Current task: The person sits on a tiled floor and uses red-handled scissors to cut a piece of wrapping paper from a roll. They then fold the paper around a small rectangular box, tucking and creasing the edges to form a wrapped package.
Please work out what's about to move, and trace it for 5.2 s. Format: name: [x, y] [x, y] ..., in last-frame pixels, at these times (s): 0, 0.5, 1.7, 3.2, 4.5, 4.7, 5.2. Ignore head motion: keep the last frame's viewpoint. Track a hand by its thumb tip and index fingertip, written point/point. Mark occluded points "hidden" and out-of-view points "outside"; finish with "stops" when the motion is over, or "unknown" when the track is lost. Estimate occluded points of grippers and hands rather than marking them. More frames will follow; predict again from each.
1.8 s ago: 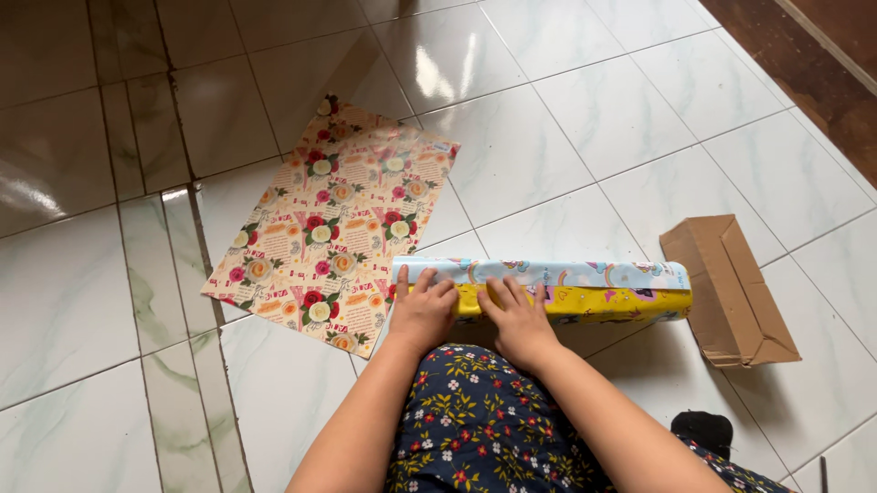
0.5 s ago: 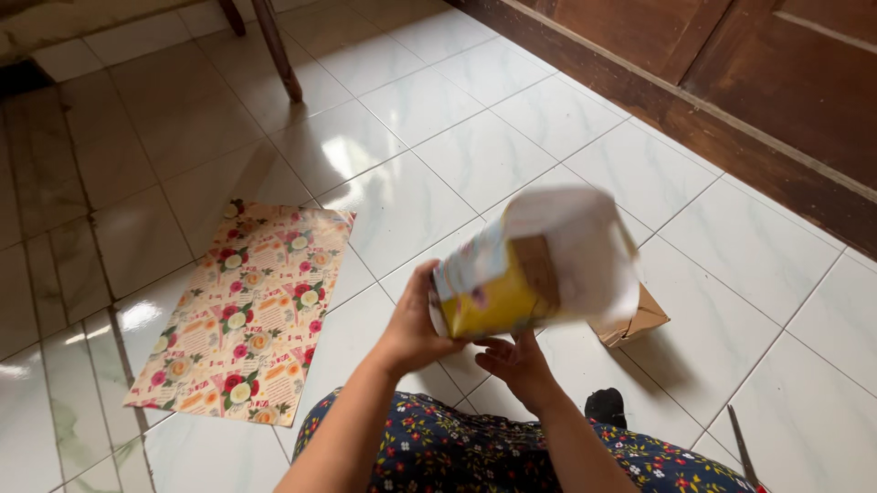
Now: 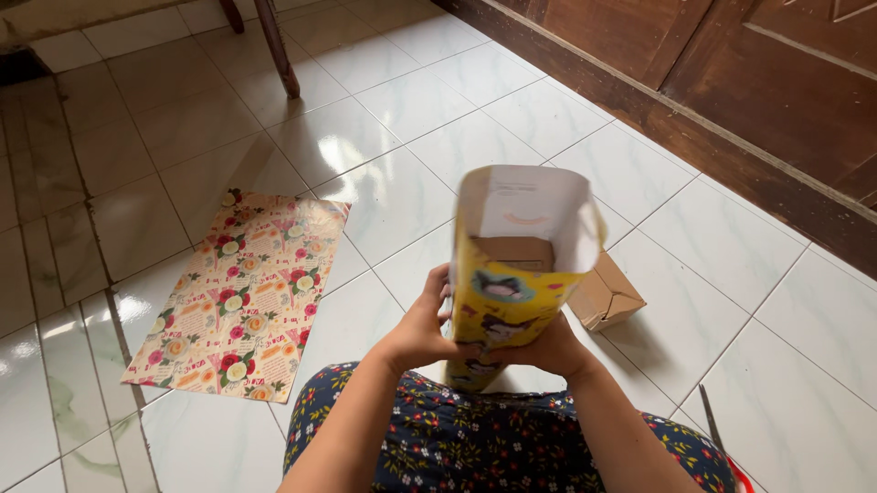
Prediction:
box wrapped in yellow and pale blue cartoon paper: [507, 299] [503, 311] [498, 303] [498, 313] [498, 283] stops
left hand: [479, 353]/[462, 266] [485, 370]/[463, 266] [490, 255]/[482, 246] [502, 345]/[460, 249] [476, 271]/[447, 223] [473, 272]/[441, 220] [501, 284]/[451, 207]
right hand: [492, 359]/[497, 296] [486, 383]/[487, 315] [530, 273]/[548, 244] [460, 234]/[453, 161] [493, 265]/[583, 192] [491, 264]/[572, 192] [505, 259]/[580, 194]

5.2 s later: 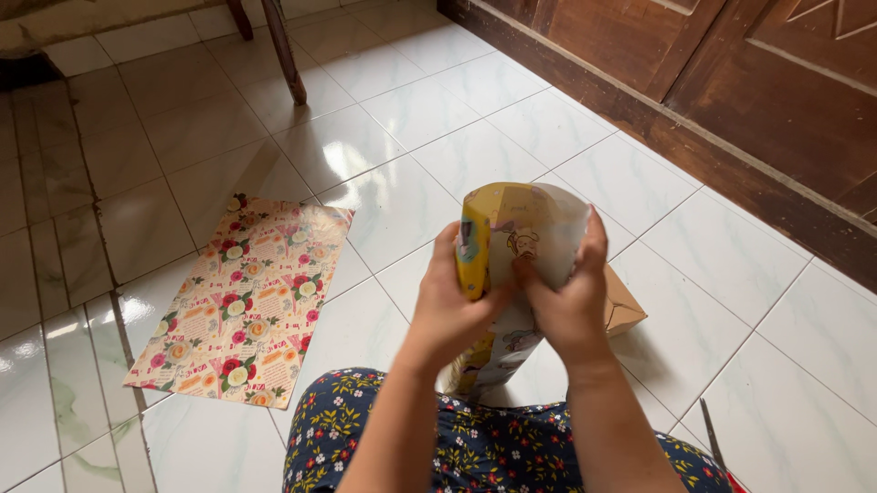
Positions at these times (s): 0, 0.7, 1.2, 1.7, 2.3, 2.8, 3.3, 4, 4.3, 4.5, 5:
box wrapped in yellow and pale blue cartoon paper: [507, 290] [509, 299] [502, 289] [506, 294] [515, 291] [502, 293] [508, 293] [509, 294] [521, 295] [528, 297] [528, 311]
red-handled scissors: [717, 452] hidden hidden hidden hidden [723, 467] [705, 449] [598, 329] [604, 237] [598, 276] [632, 254]
left hand: [513, 290]/[464, 213] [519, 354]/[466, 237] [504, 335]/[464, 227] [523, 328]/[458, 229] [521, 327]/[445, 221] [509, 336]/[461, 221] [503, 295]/[475, 216] [470, 340]/[469, 278] [521, 355]/[476, 259] [532, 347]/[467, 238] [538, 277]/[524, 224]
right hand: [516, 266]/[592, 203] [547, 289]/[493, 236] [529, 282]/[547, 272] [546, 285]/[535, 269] [672, 253]/[684, 207] outside/[705, 478] [702, 464]/[712, 460] [566, 354]/[579, 333] [555, 312]/[562, 263] [574, 288]/[569, 253] [557, 313]/[607, 231]

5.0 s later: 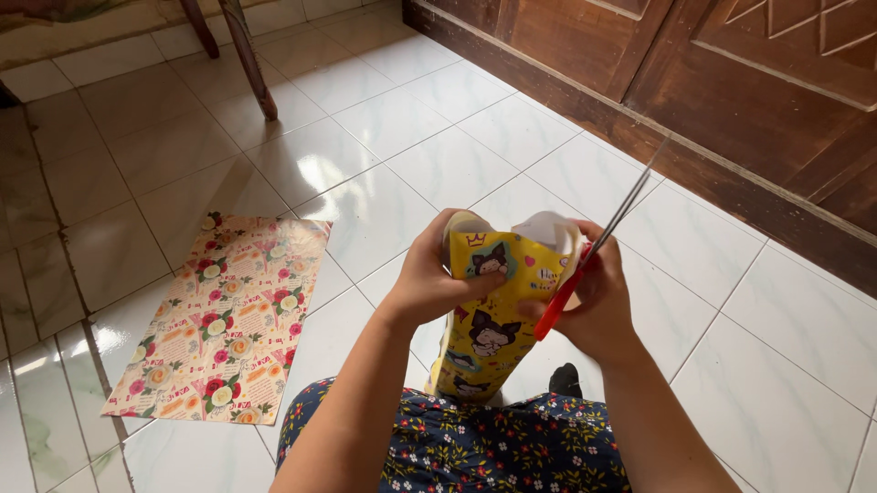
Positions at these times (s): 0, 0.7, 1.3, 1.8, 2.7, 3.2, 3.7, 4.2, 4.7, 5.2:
box wrapped in yellow and pale blue cartoon paper: [496, 312] [500, 309] [510, 314] [501, 314] [500, 313] [476, 302] [485, 323] [486, 321] [479, 297] [509, 298]
red-handled scissors: [592, 252] [612, 241] [697, 218] [692, 295] [673, 282] [631, 446] [576, 492] stops
left hand: [503, 279]/[487, 229] [498, 267]/[490, 199] [543, 252]/[551, 235] [529, 246]/[530, 233] [531, 250]/[530, 226] [466, 274]/[481, 265] [472, 285]/[486, 275] [507, 290]/[508, 274] [514, 320]/[406, 251] [501, 330]/[476, 208]
right hand: [524, 312]/[566, 232] [544, 283]/[580, 223] [643, 280]/[673, 187] [705, 379]/[659, 273] [695, 357]/[661, 273] [653, 459]/[632, 420] outside/[579, 467] [517, 341]/[516, 251] [467, 323]/[519, 268] [517, 342]/[534, 238]

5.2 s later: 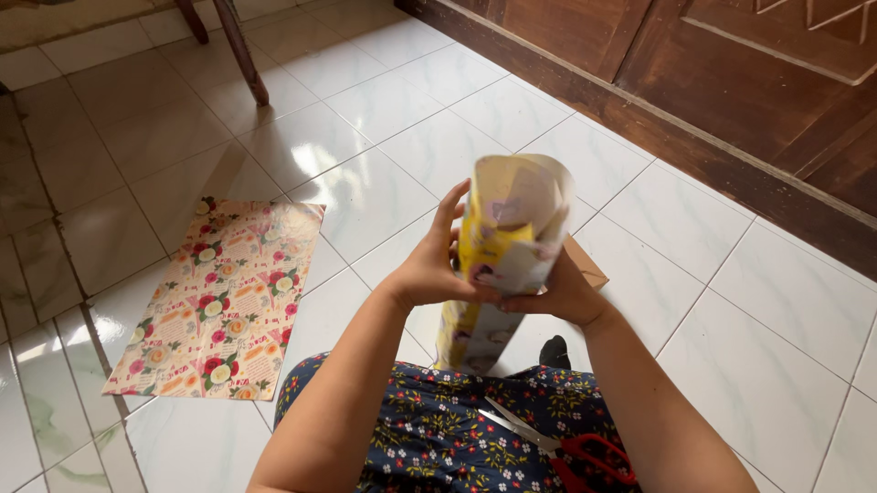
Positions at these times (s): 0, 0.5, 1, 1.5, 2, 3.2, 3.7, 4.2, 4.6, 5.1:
red-handled scissors: [559, 446] [559, 446] [559, 446] [559, 446] [559, 446] [712, 287] [633, 227] [620, 231] [611, 229] [593, 225]
left hand: [491, 296]/[466, 181] [497, 264]/[493, 203] [493, 225]/[488, 209] [513, 226]/[518, 188] [505, 225]/[508, 210] [516, 216]/[517, 212] [513, 215]/[513, 212] stops
right hand: [507, 309]/[522, 209] [518, 260]/[537, 188] [530, 222]/[537, 210] [527, 215]/[532, 211] [586, 354]/[579, 346] [715, 373]/[678, 276] [640, 298]/[595, 213] [634, 266]/[603, 223] [618, 275]/[588, 218] [602, 275]/[572, 217]

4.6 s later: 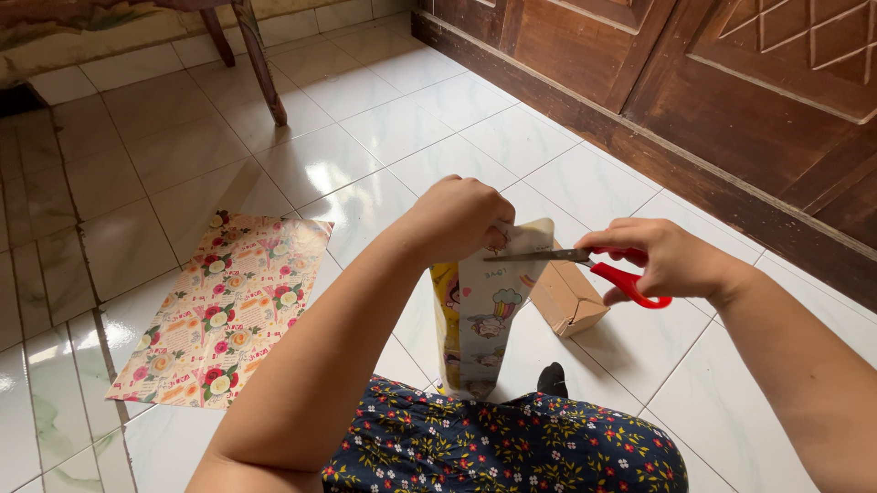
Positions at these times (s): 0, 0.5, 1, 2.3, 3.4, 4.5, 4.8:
red-handled scissors: [589, 259] [572, 254] [559, 252] [547, 259] [536, 254] [527, 258] [516, 260]
left hand: [496, 239]/[498, 232] [500, 238]/[496, 236] [497, 236]/[497, 232] [506, 239]/[508, 205] [486, 239]/[483, 222] [501, 240]/[496, 222] [491, 221]/[484, 209]
right hand: [604, 304]/[576, 246] [587, 303]/[560, 244] [577, 308]/[556, 241] [571, 305]/[569, 250] [564, 302]/[550, 253] [537, 276]/[526, 251] [530, 277]/[518, 253]

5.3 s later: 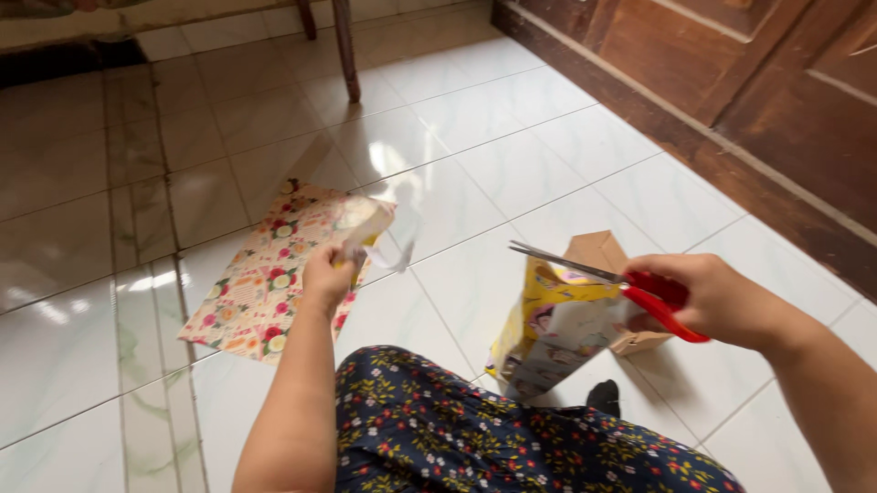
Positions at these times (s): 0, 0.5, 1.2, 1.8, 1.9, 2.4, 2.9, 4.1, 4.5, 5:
box wrapped in yellow and pale blue cartoon paper: [555, 326] [556, 332] [565, 313] [563, 320] [575, 321] [579, 320] [569, 308] [569, 309] [568, 314] [574, 302]
red-handled scissors: [623, 283] [622, 296] outside outside outside outside hidden hidden hidden hidden
trimmed strips of wrapping paper: [373, 236] [386, 289] stops
left hand: [356, 257]/[352, 253] [505, 392]/[492, 277] [564, 340]/[552, 254] [563, 345]/[541, 250] [569, 350]/[545, 250] [577, 378]/[532, 253] [566, 340]/[570, 238] [572, 312]/[545, 230] [574, 320]/[550, 235] [589, 318]/[527, 241]
right hand: [631, 325]/[618, 277] [623, 344]/[619, 298] outside [597, 359]/[639, 300] [583, 338]/[623, 284] [580, 340]/[593, 296] [595, 370]/[628, 267] [563, 326]/[586, 271] [572, 345]/[602, 276] [579, 331]/[593, 276]

